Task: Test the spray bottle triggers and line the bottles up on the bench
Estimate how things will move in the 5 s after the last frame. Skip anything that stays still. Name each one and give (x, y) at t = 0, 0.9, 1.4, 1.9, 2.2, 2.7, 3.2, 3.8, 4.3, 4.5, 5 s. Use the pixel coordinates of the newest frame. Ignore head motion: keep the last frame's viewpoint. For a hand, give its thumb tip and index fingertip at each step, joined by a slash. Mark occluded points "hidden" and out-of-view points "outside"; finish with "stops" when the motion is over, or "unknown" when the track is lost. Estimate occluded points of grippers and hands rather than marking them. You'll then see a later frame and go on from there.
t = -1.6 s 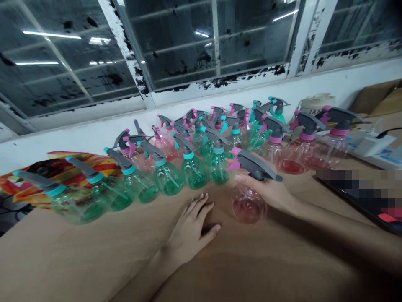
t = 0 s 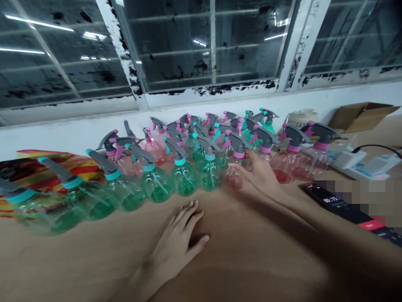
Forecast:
pink spray bottle with grey head: (263, 157) (265, 164) (281, 207) (278, 255) (260, 250) (242, 219) (242, 216) (240, 213) (239, 222) (242, 223) (237, 223)
right hand: (231, 164)/(239, 155) (258, 157)/(268, 153) (276, 200)/(284, 185) (268, 213)/(261, 179) (245, 199)/(239, 196) (227, 187)/(225, 187) (228, 190)/(231, 192) (229, 191)/(225, 187) (227, 194)/(237, 199) (228, 194)/(236, 199) (227, 196)/(224, 191)

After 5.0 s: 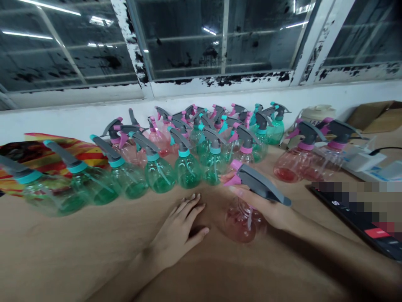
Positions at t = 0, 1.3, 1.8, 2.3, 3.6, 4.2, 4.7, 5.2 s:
pink spray bottle with grey head: (244, 218) (245, 211) (246, 211) (246, 212) (245, 208) (245, 207) (279, 180) (271, 165)
right hand: (232, 190)/(229, 185) (233, 184)/(232, 179) (232, 184)/(231, 179) (231, 181)/(239, 187) (231, 175)/(230, 178) (244, 207)/(242, 186) (279, 178)/(288, 175) (269, 157)/(287, 159)

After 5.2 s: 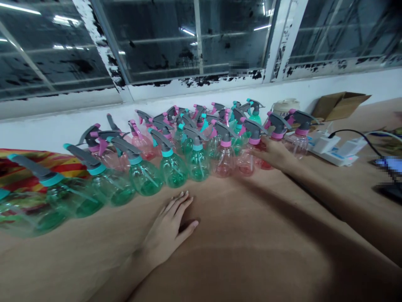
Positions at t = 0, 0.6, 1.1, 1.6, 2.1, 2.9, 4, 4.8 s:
pink spray bottle with darker red base: (271, 151) (271, 151) (270, 150) (259, 170) (238, 206) (223, 209) stops
right hand: (247, 150)/(261, 150) (270, 145)/(271, 143) (269, 140)/(273, 138) unknown

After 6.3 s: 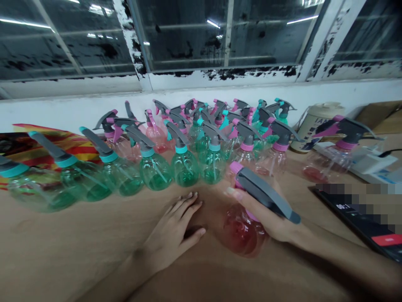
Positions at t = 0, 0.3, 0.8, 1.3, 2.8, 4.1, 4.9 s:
pink spray bottle with darker red base: (245, 229) (241, 224) (242, 224) (241, 225) (244, 229) hidden (301, 163)
right hand: (230, 192)/(236, 199) (228, 190)/(228, 188) (228, 191)/(229, 188) (229, 189)/(241, 198) (230, 192)/(244, 202) unknown

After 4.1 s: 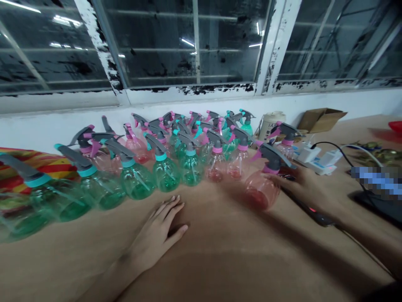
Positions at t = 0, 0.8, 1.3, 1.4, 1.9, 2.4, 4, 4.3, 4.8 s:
pale pink spray bottle with grey head: (284, 152) (284, 152) (284, 152) (284, 152) (284, 151) (299, 144) (178, 212) (184, 205) (184, 201)
left hand: (185, 226)/(184, 206) (183, 224)/(183, 200) (183, 223)/(185, 199) (182, 220)/(185, 202) (179, 219)/(186, 198) (177, 218)/(183, 195) (189, 234)/(185, 209) stops

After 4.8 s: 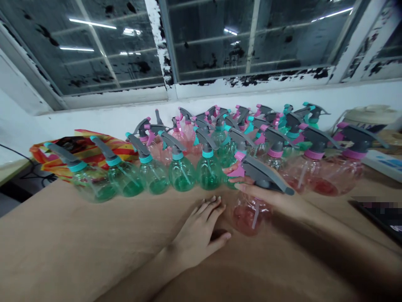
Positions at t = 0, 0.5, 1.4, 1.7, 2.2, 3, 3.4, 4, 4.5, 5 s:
pale pink spray bottle with grey head: (252, 211) (259, 209) (260, 208) (263, 212) (261, 211) (261, 211) (262, 214) stops
right hand: (238, 186)/(232, 156) (237, 181)/(247, 188) (237, 183)/(237, 183) (238, 185)/(238, 184) (238, 187)/(234, 180) (237, 184)/(239, 187) (238, 187)/(233, 183) (240, 189)/(232, 181) (238, 187)/(235, 189) (239, 191)/(228, 177)

